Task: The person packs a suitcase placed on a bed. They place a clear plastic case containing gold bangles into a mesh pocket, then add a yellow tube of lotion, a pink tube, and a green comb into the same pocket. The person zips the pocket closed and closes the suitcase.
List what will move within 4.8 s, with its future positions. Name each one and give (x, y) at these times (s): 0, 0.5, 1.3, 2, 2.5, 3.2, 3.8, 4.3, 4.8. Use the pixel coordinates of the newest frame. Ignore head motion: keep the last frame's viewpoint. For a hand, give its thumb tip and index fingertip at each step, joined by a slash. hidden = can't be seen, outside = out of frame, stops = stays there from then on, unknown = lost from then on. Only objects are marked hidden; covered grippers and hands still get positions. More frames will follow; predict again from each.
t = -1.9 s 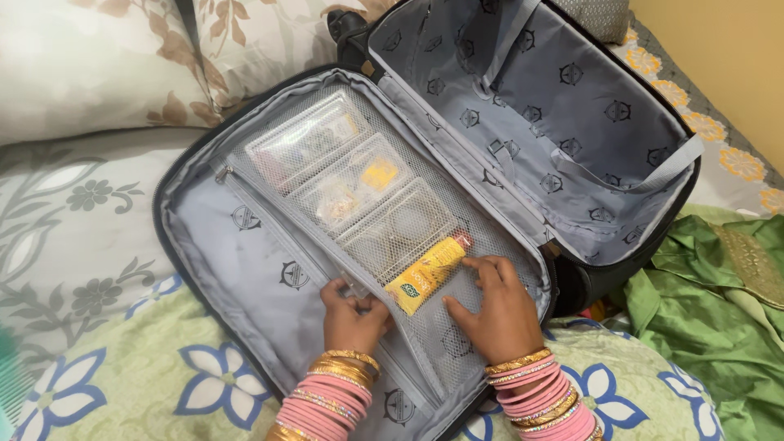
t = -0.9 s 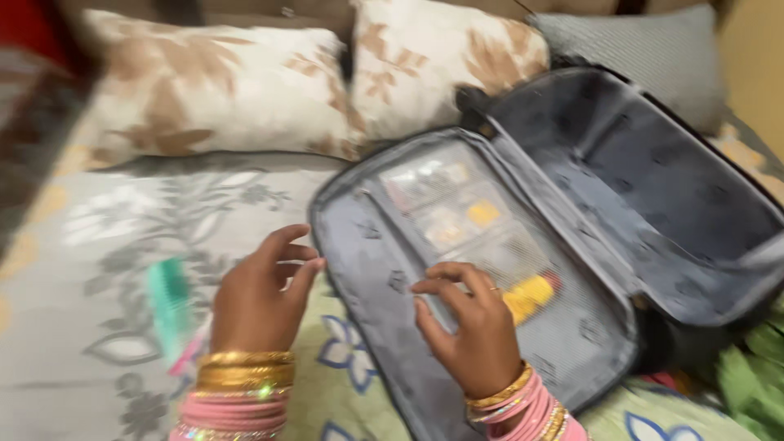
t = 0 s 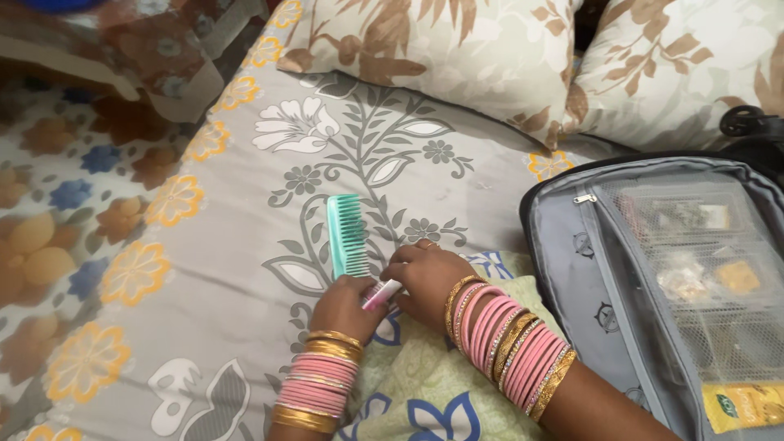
pink tube: (381, 295) (543, 327) (783, 412) (686, 329) (636, 364) (694, 439) outside outside outside
left hand: (386, 304)/(373, 284) (538, 305)/(567, 313) (763, 388)/(754, 381) (685, 312)/(646, 306) (635, 340)/(595, 339) outside/(678, 424) outside/(685, 424) (685, 434)/(666, 421) outside/(667, 422)
right hand: (404, 300)/(388, 279) (583, 243)/(547, 243) outside/(776, 410) outside/(723, 410) outside/(747, 425) outside outside outside outside

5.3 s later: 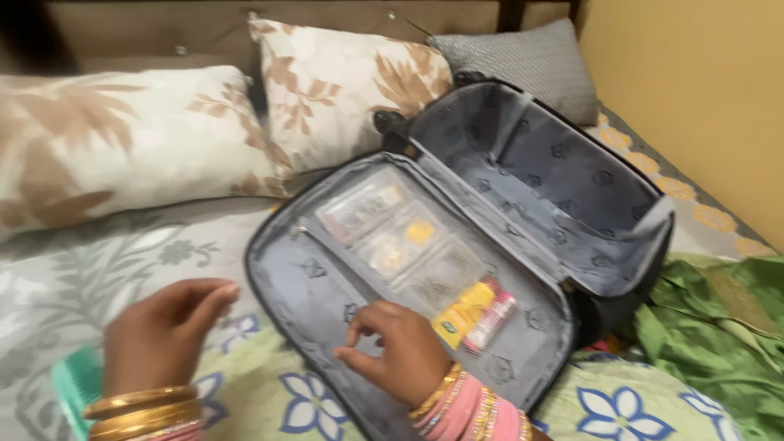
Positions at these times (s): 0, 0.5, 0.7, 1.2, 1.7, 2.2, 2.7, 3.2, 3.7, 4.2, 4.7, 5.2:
green comb: (78, 390) (78, 390) (85, 388) (152, 383) (211, 262) (433, 307) (488, 312) (382, 325) (400, 370) (389, 363) (416, 372) (429, 402)
left hand: (232, 296)/(224, 289) (173, 357)/(139, 355) (148, 366)/(104, 368) (137, 378)/(112, 372) (184, 280)/(172, 259) (402, 322)/(392, 304) (463, 325)/(464, 327) (376, 321)/(365, 333) (382, 358)/(372, 360) (369, 354)/(355, 356) (395, 364)/(369, 327) outside/(380, 392)
right hand: (339, 354)/(356, 341) (181, 387)/(192, 371) (176, 400)/(187, 395) (177, 410)/(188, 378) (337, 322)/(318, 298) (496, 305)/(501, 276) (547, 279)/(537, 269) (485, 337)/(485, 320) (470, 390)/(474, 364) (486, 380)/(489, 369) (487, 381)/(487, 369) (495, 381)/(491, 369)

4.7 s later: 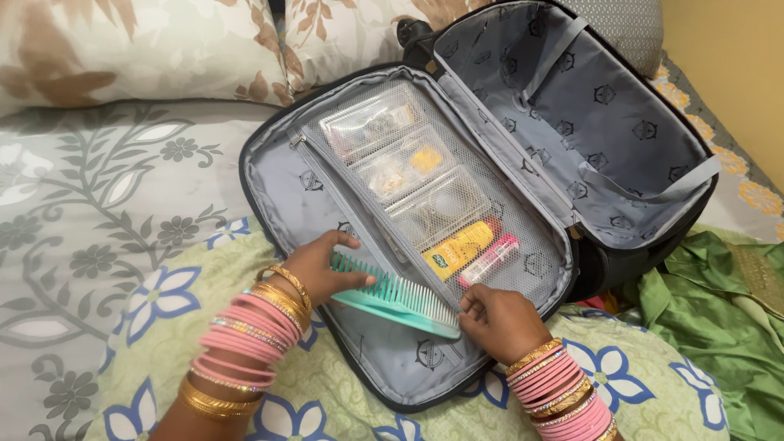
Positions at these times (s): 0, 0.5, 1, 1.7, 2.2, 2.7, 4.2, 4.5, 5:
green comb: (392, 298) (401, 328) (420, 315) (428, 329) (436, 321) (461, 321) (481, 312) (488, 302) (491, 306)
left hand: (371, 285)/(352, 248) (365, 357)/(353, 310) (391, 348)/(362, 307) (369, 371)/(365, 319) (376, 361)/(378, 304) (418, 368)/(397, 324) (414, 340)/(427, 301) (429, 336)/(422, 308) (433, 347)/(431, 321)
right hand: (462, 318)/(466, 308) (471, 320)/(469, 309) (517, 300)/(510, 293) (514, 291)/(511, 276) (528, 268)/(528, 243) (528, 268)/(522, 243) (527, 273)/(517, 256) (525, 274)/(514, 259) (544, 266)/(532, 256)

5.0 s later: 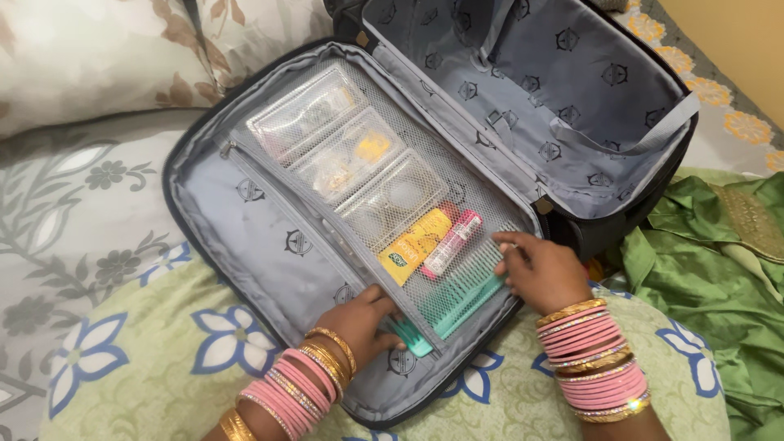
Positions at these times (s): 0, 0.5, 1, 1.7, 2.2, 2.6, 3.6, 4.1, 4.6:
green comb: (456, 298) (462, 289) (468, 282) (471, 275) (474, 277) (475, 269) (483, 257) stops
left hand: (400, 349)/(396, 322) (410, 343)/(397, 302) (404, 350)/(398, 327) (404, 354)/(388, 334) (397, 360)/(391, 344) (402, 331)/(395, 320) (358, 289)/(356, 276) (319, 226)/(314, 227) (266, 211)/(312, 211)
right hand: (506, 248)/(496, 238) (513, 247)/(502, 236) (476, 267)/(480, 242) (422, 344)/(420, 261) (426, 338)/(422, 257) (434, 334)/(430, 296) (418, 319)/(421, 315) stops

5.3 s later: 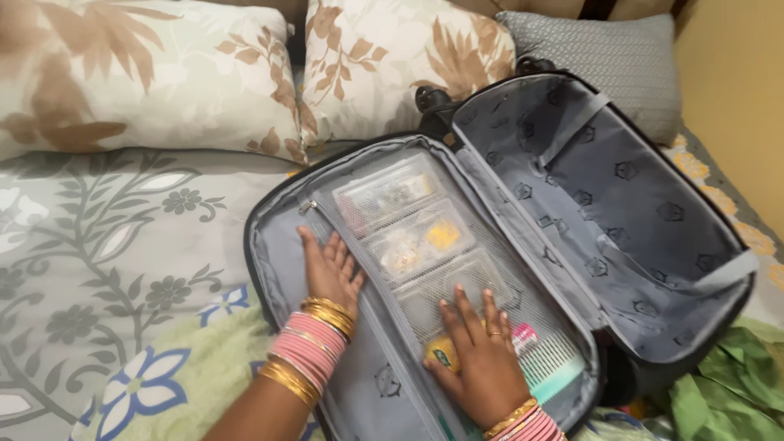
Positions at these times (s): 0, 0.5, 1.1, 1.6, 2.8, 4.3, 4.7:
left hand: (297, 230)/(337, 232) (322, 232)/(347, 232) (384, 277)/(387, 279) (375, 273)/(392, 271) (371, 247)/(368, 248) (367, 253)/(362, 244) (365, 257)/(361, 248)
right hand: (425, 358)/(442, 296) (412, 357)/(434, 283) (422, 351)/(435, 284) (413, 351)/(422, 293) (377, 254)/(369, 213) (407, 228)/(428, 174) (419, 278)/(431, 218)

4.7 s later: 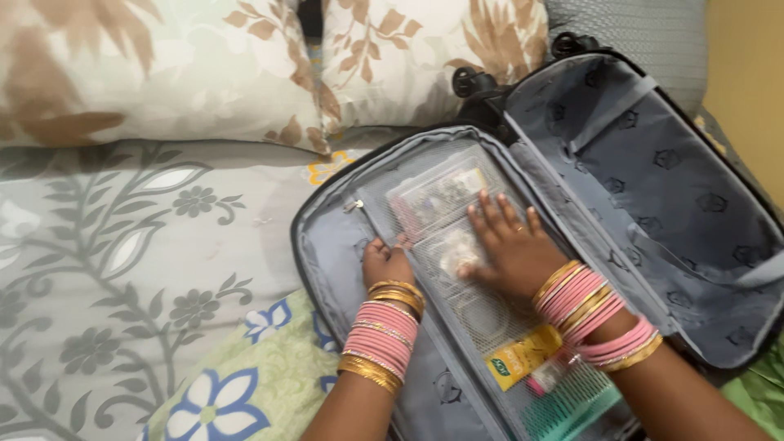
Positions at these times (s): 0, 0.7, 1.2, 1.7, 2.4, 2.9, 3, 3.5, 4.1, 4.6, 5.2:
metal zipper pull of the mesh pocket: (354, 206) (354, 206) (354, 206) (354, 206) (351, 201) (351, 199) (349, 203) (361, 219) (400, 292) (445, 363) (492, 440)
left hand: (399, 241)/(393, 231) (395, 241)/(388, 229) (398, 240)/(389, 231) (403, 236)/(394, 231) (337, 211)/(305, 181) (345, 197)/(313, 195) (347, 198)/(316, 203) (357, 211)/(315, 199) (388, 197)/(320, 170) (452, 302)/(376, 246) (483, 374)/(422, 308)
right hand: (462, 267)/(474, 204) (474, 324)/(498, 254) (460, 281)/(487, 222) (467, 282)/(483, 241) (353, 208)/(349, 200) (348, 197)/(356, 196) (348, 202)/(354, 198) (357, 221)/(363, 215) (396, 293)/(399, 287) (446, 372)/(446, 369) outside/(493, 439)

